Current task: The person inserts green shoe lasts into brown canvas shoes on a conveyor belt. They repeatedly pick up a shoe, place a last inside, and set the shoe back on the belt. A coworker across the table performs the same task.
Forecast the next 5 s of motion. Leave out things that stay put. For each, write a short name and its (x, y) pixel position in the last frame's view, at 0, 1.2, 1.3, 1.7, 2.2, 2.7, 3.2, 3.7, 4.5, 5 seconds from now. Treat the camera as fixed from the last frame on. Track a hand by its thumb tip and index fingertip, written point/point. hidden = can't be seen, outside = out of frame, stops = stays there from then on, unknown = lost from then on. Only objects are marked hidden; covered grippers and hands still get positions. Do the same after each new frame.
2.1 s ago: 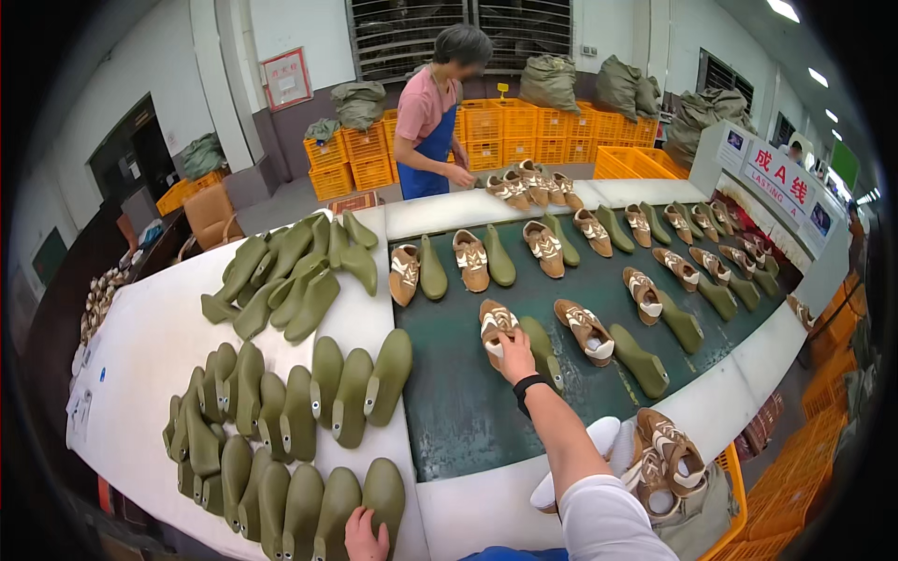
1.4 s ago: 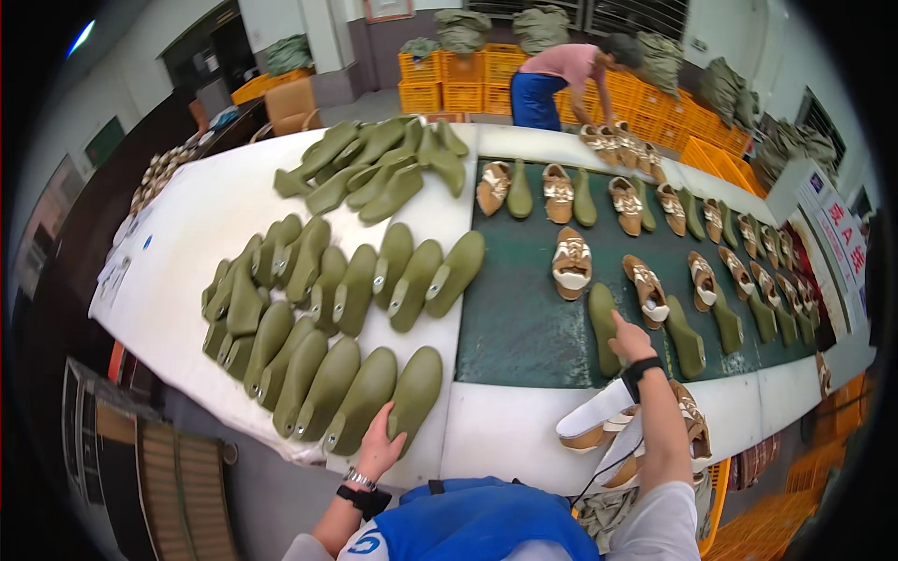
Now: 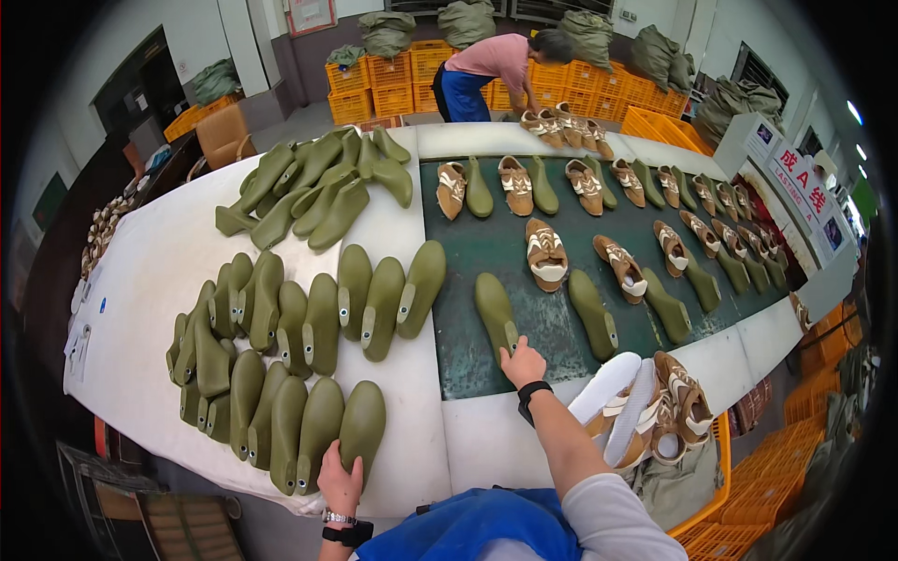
green shoe last: (495, 314) (521, 305) stops
green shoe last: (421, 288) (417, 341) (412, 375) (413, 424) stops
brown sneaker with white stripes: (600, 397) (600, 397) (600, 397) (600, 397) (604, 407) (555, 428) (548, 456) (542, 398) (546, 418) (509, 407)
left hand: (358, 461)/(334, 443) (367, 449)/(343, 432) (369, 445)/(344, 429) (394, 450)/(363, 433) (454, 430)/(440, 406) (502, 410)/(496, 385) (482, 426)/(497, 416) (534, 452)/(528, 415) (530, 444)/(503, 403) (498, 441)/(478, 406)
right hand: (502, 351)/(521, 347) (419, 384)/(417, 375) (417, 424)/(415, 413) (514, 431)/(507, 400) (588, 437)/(591, 410) (623, 448)/(615, 419) (578, 470)/(565, 437) (567, 442)/(576, 404) (556, 499)/(562, 483) (530, 474)/(536, 456)

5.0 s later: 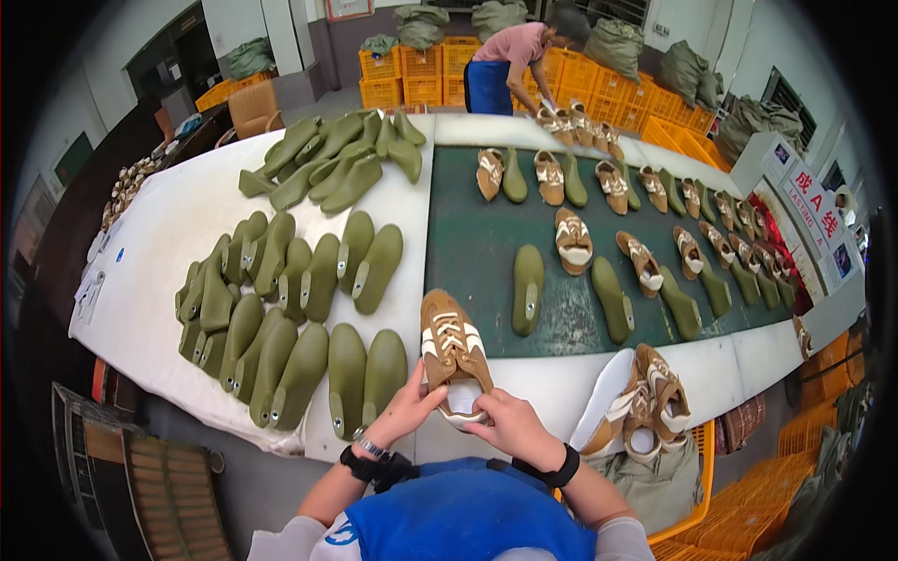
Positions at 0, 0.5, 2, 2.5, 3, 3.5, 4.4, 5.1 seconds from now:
green shoe last: (384, 374) (384, 380) (399, 371) (412, 375) (411, 373) (420, 370) stops
green shoe last: (347, 379) (347, 379) (364, 369) (382, 379) stops
green shoe last: (299, 374) (299, 374) (299, 374) (299, 374) (311, 369) (341, 371) (343, 363) (343, 363)
green shoe last: (272, 369) (272, 369) (272, 369) (271, 364) (285, 361) (306, 376) stops
green shoe last: (240, 339) (240, 339) (240, 339) (240, 339) (240, 339) (240, 339) (261, 354) (265, 359)
brown sneaker with white stripes: (455, 356) (492, 251) (488, 241) stops
left hand: (445, 391)/(434, 359) (384, 411)/(376, 391) (387, 409)/(353, 381) (286, 408)/(271, 382) (284, 411)/(271, 370) (317, 411)/(302, 376) (264, 360)/(266, 365) (243, 308)/(216, 290)
right hand: (468, 426)/(477, 410) (490, 278)/(497, 263) (383, 393)/(386, 367) (407, 394)/(406, 378) (410, 395)/(408, 386) (410, 387)/(411, 366) (408, 390)/(408, 381) (408, 390)/(407, 381)

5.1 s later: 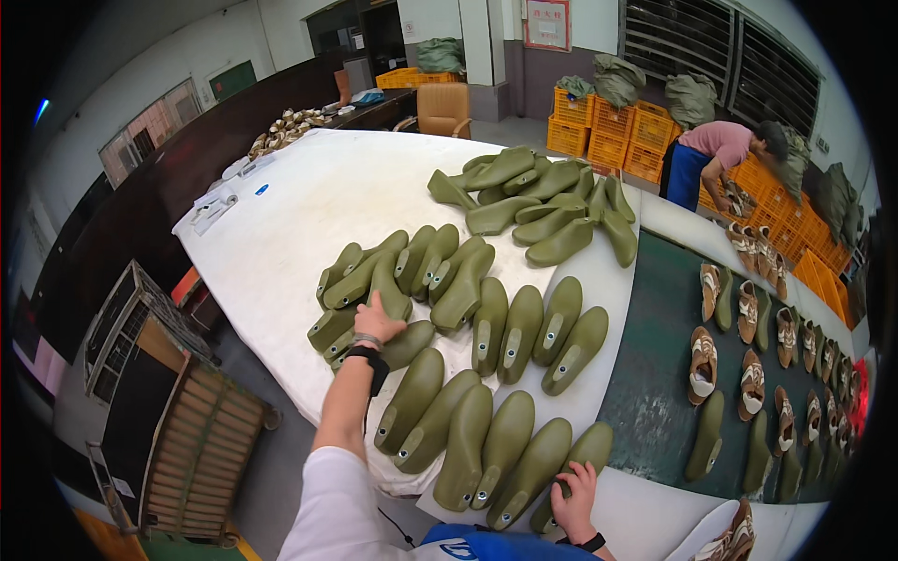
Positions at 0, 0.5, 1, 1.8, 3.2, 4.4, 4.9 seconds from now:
green shoe last: (578, 470) (578, 466) (580, 465) (582, 464) (578, 463) (597, 431) (651, 393)
green shoe last: (389, 288) (371, 331) (395, 361) stops
left hand: (400, 325)/(374, 290) (352, 359)/(352, 343) (404, 397)/(385, 368) outside (504, 473)/(510, 456) (497, 470)/(502, 456) (494, 469)/(499, 455)

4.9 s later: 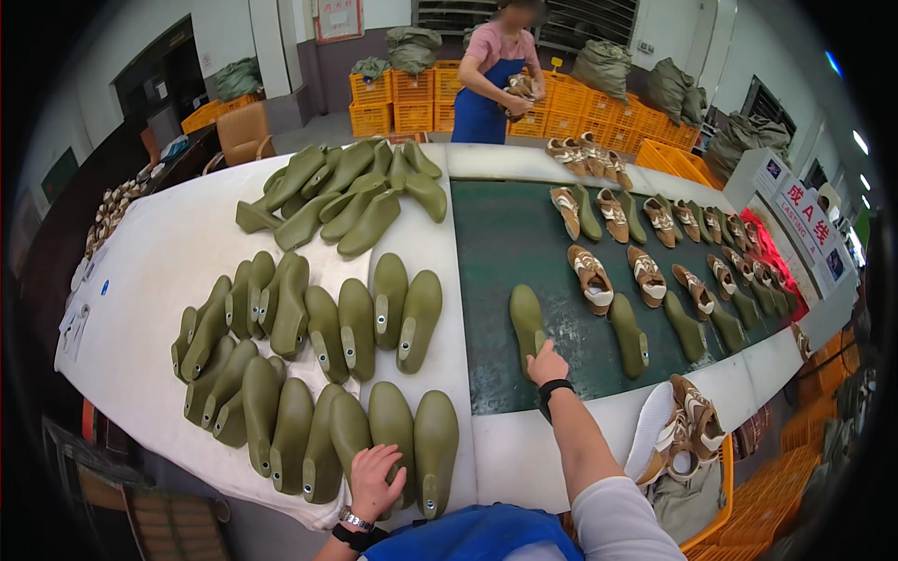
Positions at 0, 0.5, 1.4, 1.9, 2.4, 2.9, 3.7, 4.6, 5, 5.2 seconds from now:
green shoe last: (528, 327) (563, 322) stops
green shoe last: (435, 449) (435, 449) (435, 449) (435, 449) (435, 449) (435, 449) (435, 449) (449, 445) (453, 457) (453, 455)
brown sneaker with white stripes: (651, 435) (670, 431) (561, 437) (550, 474) (570, 298) (487, 271) (514, 268) stops
bunch of brown sneakers: (521, 93) (521, 93) (521, 93) (521, 93) (485, 362) (489, 356) (571, 400) (635, 432) stops
left hand: (403, 471)/(399, 457) (387, 464)/(385, 451) (532, 433)/(530, 410) (518, 454)/(526, 455) (431, 365)/(408, 334) (434, 369)/(404, 350) (545, 438)/(522, 392) (491, 476)/(483, 453) (446, 469)/(431, 457) (444, 465)/(432, 456)
right hand: (528, 357)/(547, 350) (617, 431)/(621, 423) (562, 500)/(568, 489) (578, 514)/(578, 493) (596, 326)/(594, 316) (495, 313)/(494, 299) (597, 394)/(588, 382) (604, 505)/(599, 488) (570, 512)/(560, 497) (558, 509)/(549, 492)

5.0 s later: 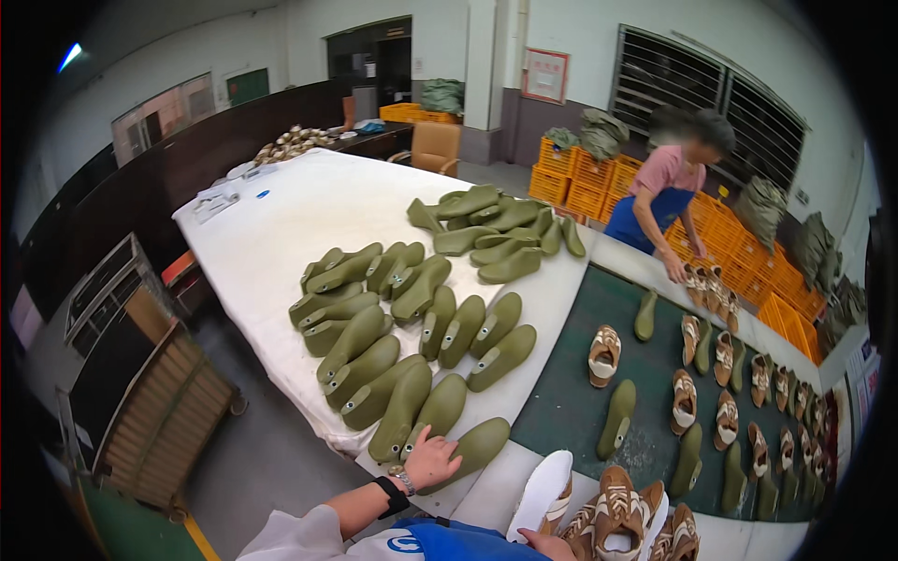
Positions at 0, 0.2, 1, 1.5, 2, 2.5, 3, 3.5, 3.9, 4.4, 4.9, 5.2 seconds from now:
brown sneaker with white stripes: (543, 498) (542, 497) (543, 494) (542, 495) (541, 495) (535, 493) (528, 476) (553, 477) (532, 479) (515, 495) (554, 451) (535, 452)
left hand: (458, 460)/(454, 445) (458, 456)/(455, 445) (454, 474)/(446, 446) (444, 475)/(439, 446) (438, 473)/(433, 444) (441, 472)/(435, 444) (456, 466)/(456, 426) (517, 434)/(522, 411) (509, 421)/(515, 403) (502, 420)/(511, 415) (539, 472)/(555, 464) (519, 443)/(542, 453)
right hand: (521, 548)/(523, 534) (514, 543)/(518, 528) (517, 539)/(513, 524) (509, 536)/(507, 520) (508, 533)/(505, 520) (518, 515)/(542, 493) (529, 500)/(551, 468) (528, 511)/(557, 477) (507, 505)/(535, 474) (528, 520)/(551, 491) (518, 522)/(538, 492) (575, 519)/(589, 501)

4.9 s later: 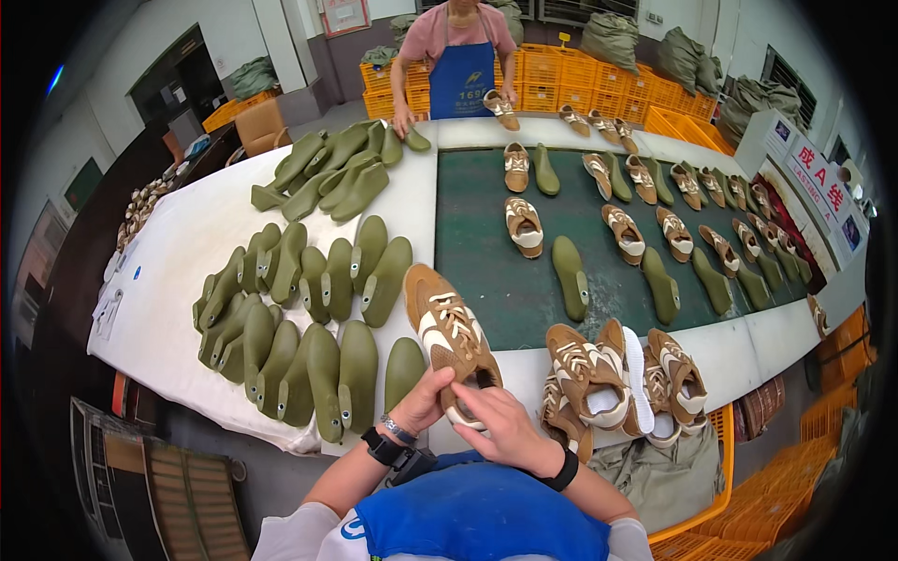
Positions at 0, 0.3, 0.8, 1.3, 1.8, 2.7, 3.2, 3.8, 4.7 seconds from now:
green shoe last: (404, 373) (404, 373) (404, 373) (405, 390) (405, 391) (492, 282) (501, 285) stops
brown sneaker with white stripes: (452, 341) (439, 350) (440, 358) (455, 294) (488, 295) (537, 350) (508, 327) (460, 238) (472, 240)
left hand: (450, 367)/(470, 351) (415, 350)/(454, 346) (437, 361)/(455, 358) (416, 409)/(407, 384) (408, 407)/(400, 391) (499, 301)/(487, 275) (483, 382)/(475, 360) (459, 263)/(442, 260) (510, 360)/(512, 327)
right hand: (461, 425)/(455, 387) (514, 396)/(515, 371) (463, 438)/(461, 413) (457, 329)/(461, 319) (488, 343)/(498, 333) (522, 448)/(540, 436) (492, 407)/(498, 393) (542, 434)/(549, 411) (576, 410)/(590, 392)

